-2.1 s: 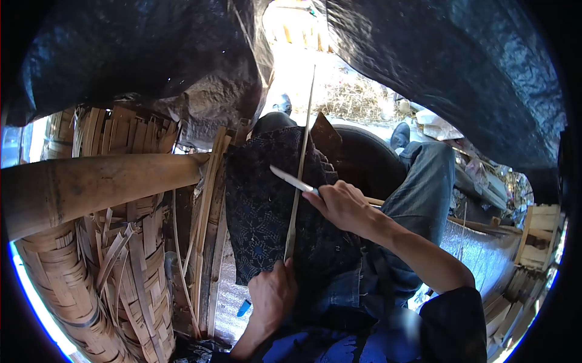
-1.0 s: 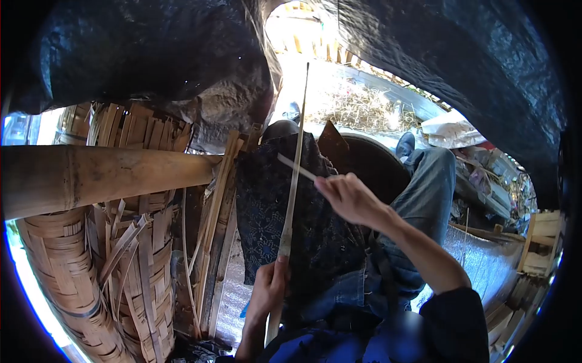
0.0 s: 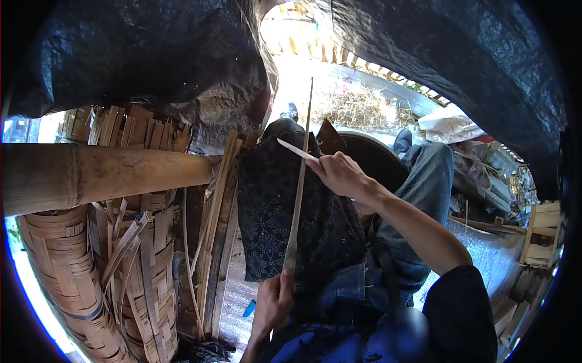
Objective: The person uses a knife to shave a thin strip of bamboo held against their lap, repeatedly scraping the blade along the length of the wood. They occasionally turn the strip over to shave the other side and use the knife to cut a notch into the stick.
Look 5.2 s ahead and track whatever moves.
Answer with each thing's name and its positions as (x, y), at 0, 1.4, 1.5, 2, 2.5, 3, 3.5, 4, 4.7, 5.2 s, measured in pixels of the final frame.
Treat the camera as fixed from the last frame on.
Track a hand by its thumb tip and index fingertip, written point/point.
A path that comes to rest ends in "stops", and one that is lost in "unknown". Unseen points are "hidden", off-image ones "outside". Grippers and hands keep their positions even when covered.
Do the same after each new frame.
knife with blue handle: (303, 154) (300, 183) (298, 182) (305, 131) (315, 194) (338, 137) (301, 207) (299, 156) (296, 173) (302, 130)
thin bamboo strip: (296, 216) (287, 220) (286, 214) (289, 223) (302, 199) (311, 203) (294, 202) (291, 207) (286, 222) (287, 226)
left hand: (288, 269)/(292, 292) (274, 253)/(272, 276) (272, 253)/(270, 276) (273, 271)/(276, 296) (299, 251)/(292, 266) (306, 261)/(298, 276) (286, 239)/(289, 268) (279, 246)/(284, 272) (275, 248)/(275, 272) (275, 263)/(279, 288)
right hand: (310, 161)/(330, 176) (311, 188)/(326, 197) (308, 188)/(325, 197) (313, 140)/(328, 153) (322, 201)/(346, 212) (342, 139)/(353, 157) (310, 214)/(332, 218) (307, 164)/(327, 176) (305, 183)/(326, 192) (308, 131)/(324, 147)

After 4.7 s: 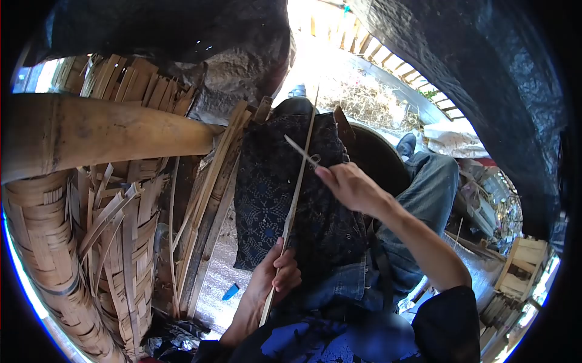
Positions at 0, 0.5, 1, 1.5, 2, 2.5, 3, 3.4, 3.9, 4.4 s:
knife with blue handle: (309, 159) (320, 113) (314, 171) (338, 103) (328, 198) (335, 178) (336, 183) (365, 128) (307, 184) (301, 170)
thin bamboo strip: (293, 211) (294, 216) (295, 200) (295, 194) (317, 188) (324, 187) (324, 192) (307, 185) (297, 191) (293, 193)
left hand: (276, 237)/(275, 264) (275, 254)/(277, 282) (273, 237)/(273, 261) (274, 245)/(279, 276) (306, 234)/(295, 250) (311, 239)/(300, 251) (313, 237)/(302, 251) (298, 228)/(289, 243) (287, 225)/(286, 255) (281, 239)/(284, 266)
right hand: (319, 171)/(337, 185) (327, 116)/(339, 136) (319, 180)/(338, 190) (340, 103)/(342, 115) (333, 206)/(355, 219) (340, 188)/(354, 201) (341, 194)/(352, 206) (369, 123)/(365, 141) (314, 193)/(337, 204) (306, 178)/(330, 186)

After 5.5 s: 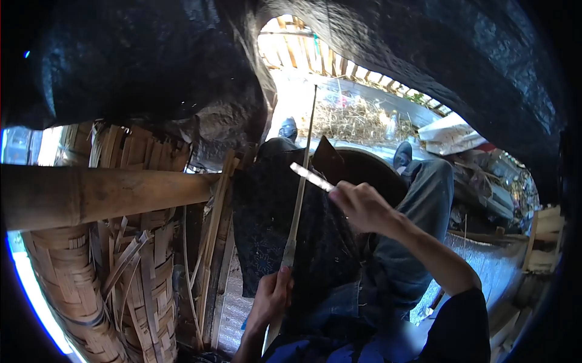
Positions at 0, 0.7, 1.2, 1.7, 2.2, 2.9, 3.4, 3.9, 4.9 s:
knife with blue handle: (320, 182) (323, 142) (296, 228) (306, 164) (315, 159) (310, 221) (304, 230) (302, 174) (325, 210)
thin bamboo strip: (296, 216) (292, 227) (282, 224) (282, 243) (302, 209) (284, 216) (294, 227) (300, 225) (311, 221)
left hand: (284, 267)/(290, 291) (281, 280)/(291, 302) (265, 260)/(267, 281) (272, 275)/(274, 298) (286, 257)/(291, 281) (272, 235)/(284, 253) (286, 235)/(295, 252) unknown
right hand: (332, 194)/(345, 199) (323, 140)/(332, 155) (305, 234)/(322, 240) (311, 182)/(321, 174) (307, 167)/(307, 188) (324, 228)/(336, 231) (311, 238)/(331, 240) (311, 181)/(322, 188) (326, 218)/(343, 232)

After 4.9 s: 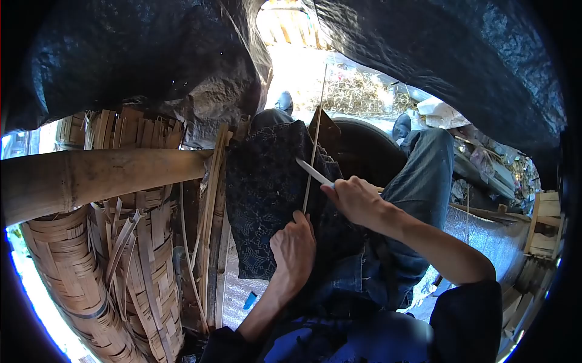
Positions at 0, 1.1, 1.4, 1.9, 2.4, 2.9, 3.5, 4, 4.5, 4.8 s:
knife with blue handle: (321, 179) (277, 169) (290, 142) (284, 170) (303, 198) (299, 159) (287, 196) (287, 163) (277, 177) (284, 193)
thin bamboo strip: (307, 191) (271, 206) (271, 212) (274, 199) (292, 187) (295, 186) (278, 189) (284, 195) (265, 195) (268, 200)
left hand: (305, 214)/(299, 226) (266, 216)/(271, 231) (266, 228)/(272, 244) (272, 214)/(285, 231) (291, 218)/(287, 230) (292, 223)/(288, 236) (275, 217)/(285, 234) (279, 224)/(286, 241) (260, 214)/(272, 230) (260, 215)/(266, 230)
right hand: (322, 186)/(341, 201) (288, 177)/(309, 180) (305, 158)/(300, 150) (293, 177)/(315, 185) (307, 205)/(332, 214) (304, 166)/(324, 174) (295, 199)/(318, 203) (290, 168)/(313, 176) (287, 184)/(308, 189) (293, 199)/(321, 204)

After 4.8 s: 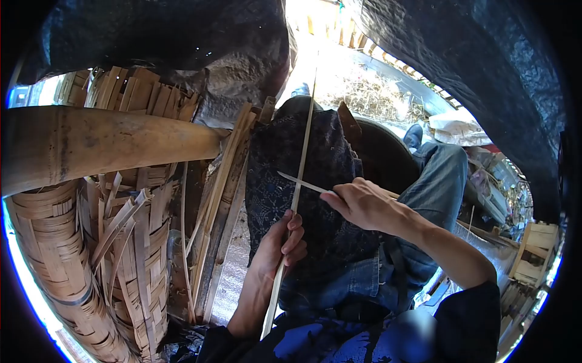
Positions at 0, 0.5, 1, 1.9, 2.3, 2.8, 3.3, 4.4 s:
knife with blue handle: (314, 188) (311, 159) (325, 113) (334, 190) (332, 199) (329, 196) (338, 128) (319, 168)
thin bamboo strip: (296, 194) (299, 193) (299, 194) (310, 175) (325, 181) (324, 180) (329, 176) (309, 177)
left hand: (285, 209)/(292, 226) (286, 216)/(295, 233) (288, 208)/(299, 228) (294, 220)/(311, 231) (312, 225)/(324, 230) (315, 225)/(324, 231) (315, 226)/(325, 231) (304, 224)/(310, 225)
right hand: (325, 196)/(349, 204) (321, 169)/(341, 180) (337, 129)/(339, 151) (353, 199)/(367, 205) (343, 211)/(364, 215) (338, 207)/(357, 206) (354, 144)/(362, 158) (326, 174)/(344, 183)

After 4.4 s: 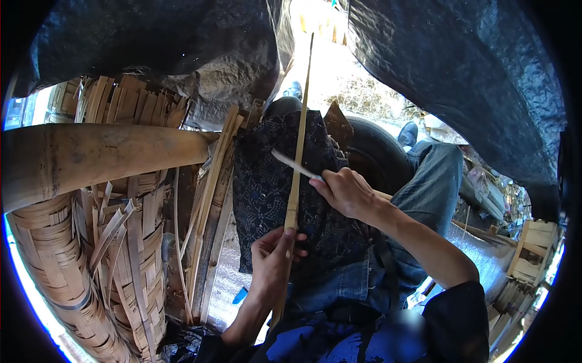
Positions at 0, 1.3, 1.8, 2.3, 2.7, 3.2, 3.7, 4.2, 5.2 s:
knife with blue handle: (306, 172) (309, 195) (305, 192) (293, 101) (329, 118) (315, 190) (313, 189) (317, 151) (325, 157)
thin bamboo strip: (296, 181) (295, 176) (293, 170) (294, 171) (278, 164) (303, 175) (302, 175) (314, 181) (311, 179)
left hand: (291, 229)/(297, 230) (291, 227)/(298, 227) (286, 226)/(296, 228) (285, 228)/(295, 229) (272, 222)/(289, 236) (297, 226)/(303, 240) (298, 224)/(299, 238) (304, 231)/(305, 243) (304, 229)/(305, 242)
right hand: (312, 178)/(332, 186) (314, 205)/(335, 205) (309, 203)/(330, 200) (299, 111)/(315, 130) (327, 114)/(339, 141) (321, 201)/(344, 208) (316, 197)/(341, 204) (319, 161)/(340, 173) (334, 168)/(353, 178)

